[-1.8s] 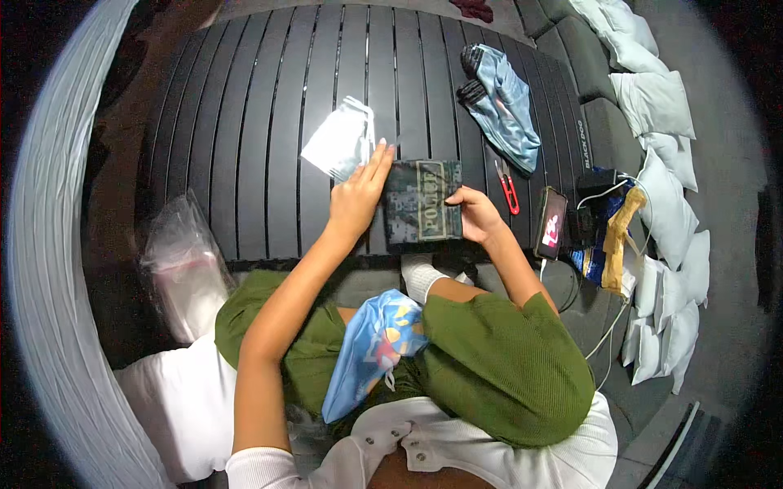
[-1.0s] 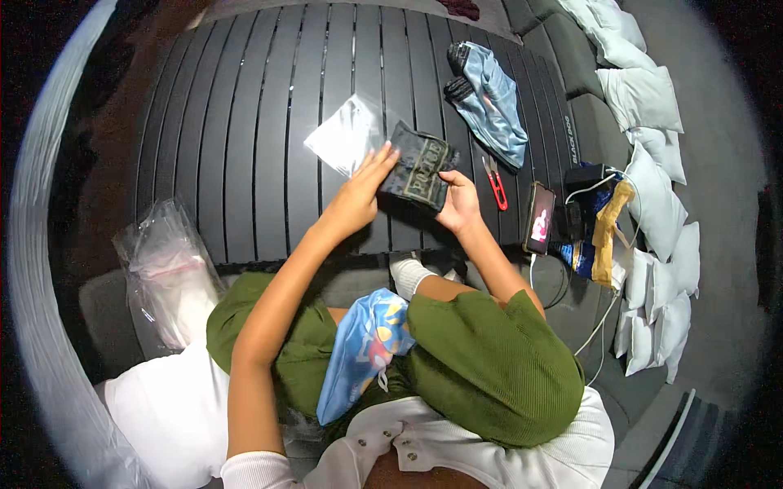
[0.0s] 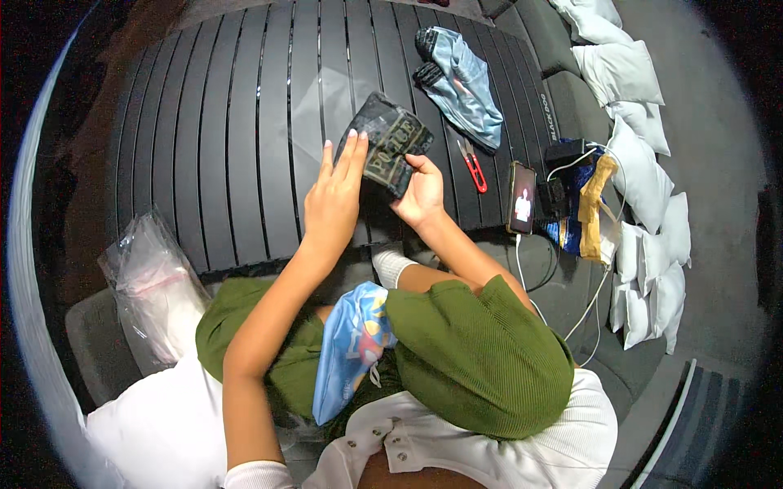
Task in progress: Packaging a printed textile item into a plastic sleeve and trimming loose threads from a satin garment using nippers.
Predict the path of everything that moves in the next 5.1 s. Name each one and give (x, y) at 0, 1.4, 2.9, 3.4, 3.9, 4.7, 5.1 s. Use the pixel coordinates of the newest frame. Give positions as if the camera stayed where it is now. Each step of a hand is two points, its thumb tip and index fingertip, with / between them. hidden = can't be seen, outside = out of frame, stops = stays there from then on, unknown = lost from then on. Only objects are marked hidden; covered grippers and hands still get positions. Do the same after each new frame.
folded camouflage printed textile: (387, 143) (391, 140) (363, 156) (353, 156) (353, 155) (308, 139) (337, 153)
clear plastic sleeve: (340, 122) (349, 132) (334, 153) (339, 150) (352, 159) (321, 154) (347, 176)
left hand: (346, 179)/(362, 137) (345, 183)/(370, 135) (303, 166)/(318, 153) (349, 174)/(348, 155) (315, 160)/(336, 150) (291, 162)/(313, 148) (307, 172)/(336, 160)
right hand: (409, 155)/(379, 142) (418, 148)/(385, 135) (387, 180)/(367, 162) (374, 182)/(360, 158) (366, 180)/(357, 153) (406, 211)/(382, 189) (389, 181)/(385, 146)

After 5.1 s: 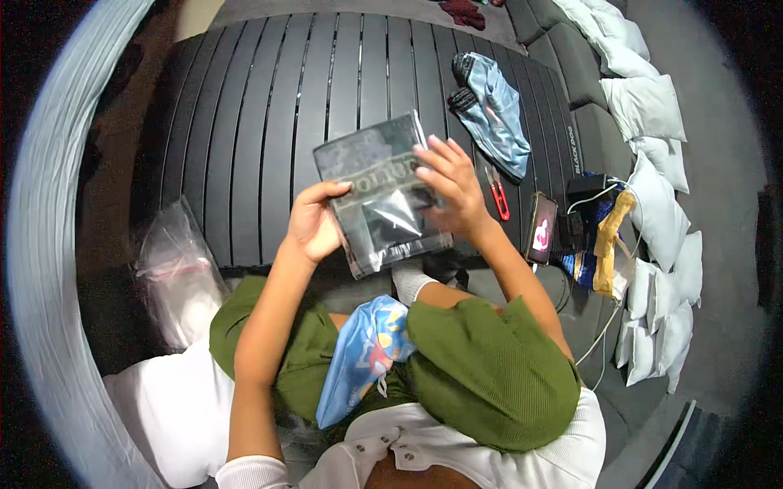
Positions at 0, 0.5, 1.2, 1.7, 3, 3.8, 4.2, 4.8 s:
folded camouflage printed textile: (373, 169) (399, 211) (378, 208) (368, 222) (386, 216) (384, 216) (379, 225) (393, 223)
clear plastic sleeve: (380, 192) (399, 199) (376, 200) (362, 214) (377, 215) (375, 216) (373, 219) (389, 217)
left hand: (342, 183)/(371, 175) (359, 189)/(364, 173) (351, 185)/(331, 160) (350, 199)/(340, 191) (364, 250)/(361, 189) (359, 218)/(345, 196) (352, 206)/(346, 203) (356, 194)/(315, 172)
right hand: (420, 201)/(420, 167) (431, 177)/(418, 178) (439, 181)/(437, 160) (392, 239)/(376, 221) (405, 214)/(399, 184) (404, 215)/(407, 179) (407, 199)/(413, 184) (407, 166)/(402, 172)

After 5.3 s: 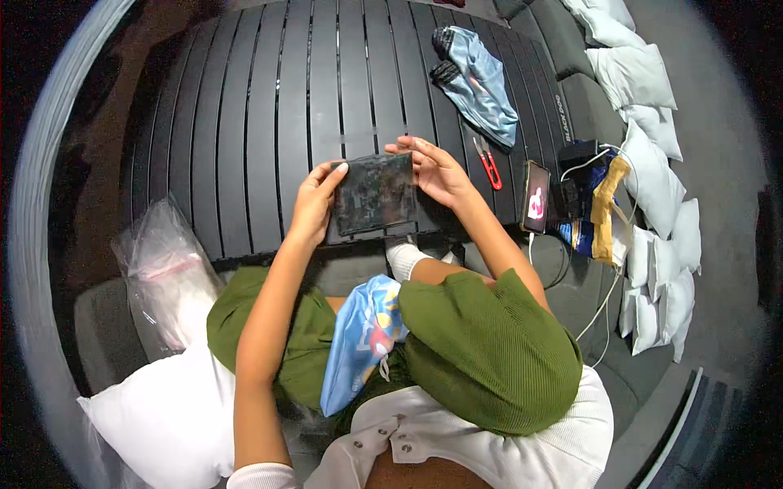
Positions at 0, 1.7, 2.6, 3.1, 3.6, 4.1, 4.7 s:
clear plastic sleeve: (374, 185) (372, 193) (368, 182) (363, 178) stops
thin adhesive backing strip: hidden hidden (384, 122) (482, 89) hidden hidden hidden
left hand: (343, 167)/(345, 164) (338, 156)/(345, 151) (325, 154)/(331, 147) (312, 151)/(320, 146) (316, 149)/(317, 142) (322, 160)/(298, 134) (370, 186)/(361, 153)
right hand: (419, 142)/(403, 141) (348, 151)/(346, 141) (391, 104)/(385, 109) (501, 98)/(491, 95) (402, 267)/(385, 267) (383, 270)/(361, 259) (383, 283)/(361, 275)

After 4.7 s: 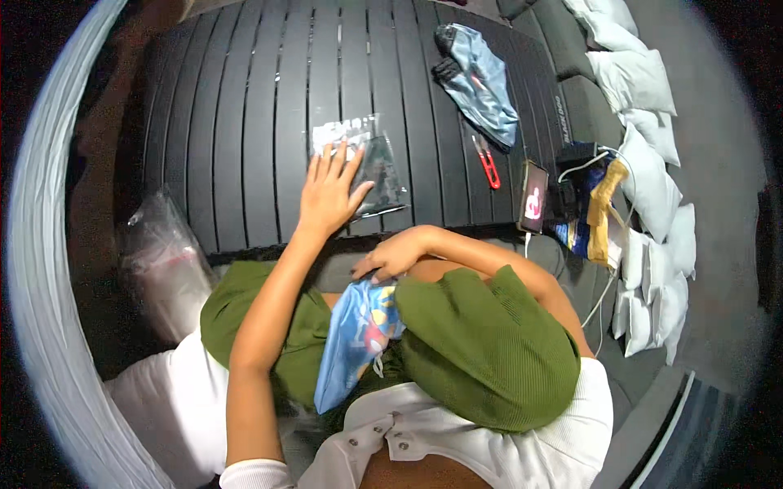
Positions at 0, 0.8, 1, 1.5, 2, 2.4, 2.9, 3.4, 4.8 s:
folded camouflage printed textile: (371, 177) (371, 177) (371, 177) (371, 177) (357, 186) (355, 193) (354, 194) (353, 195) (360, 193)
clear plastic sleeve: (365, 166) (365, 166) (365, 166) (365, 166) (354, 177) (353, 182) stops
left hand: (369, 182)/(361, 148) (362, 179)/(359, 148) (362, 179)/(360, 148) (364, 179)/(360, 147) (343, 159)/(343, 139) (338, 157)/(335, 141) (337, 158)/(335, 146) (339, 158)/(334, 147) (309, 156)/(306, 173)
right hand: (380, 280)/(358, 272) (375, 189)/(372, 152) unknown

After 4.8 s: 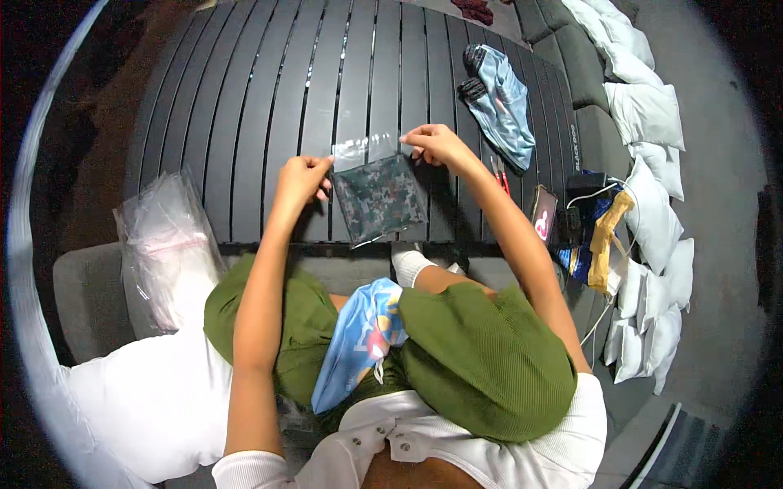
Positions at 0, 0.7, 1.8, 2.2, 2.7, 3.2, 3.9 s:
left hand: (332, 157)/(326, 173) (335, 152)/(336, 155) (336, 149)/(338, 151) (336, 157)/(337, 157) (334, 163)/(336, 163) (337, 149)/(339, 156) (338, 155)/(334, 150)
right hand: (405, 137)/(408, 143) (408, 138)/(402, 141) (418, 142)/(414, 145) (416, 152)/(413, 153) (417, 159)/(412, 157) (422, 144)/(414, 149) (418, 150)/(422, 148)

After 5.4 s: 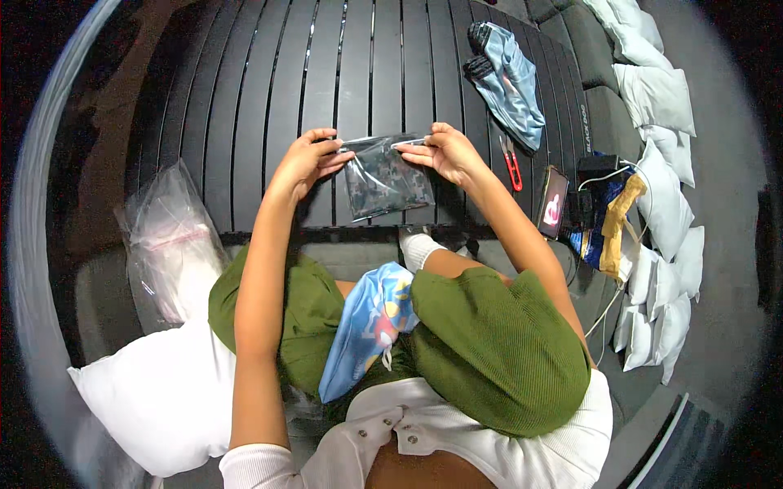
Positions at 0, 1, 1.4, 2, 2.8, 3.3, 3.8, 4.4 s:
left hand: (339, 141)/(335, 133) (340, 141)/(336, 135) (337, 139)/(337, 132) (335, 134)/(335, 130) (347, 140)/(334, 143) (354, 133)/(348, 137) (358, 135)/(358, 137) (352, 133)/(356, 133)

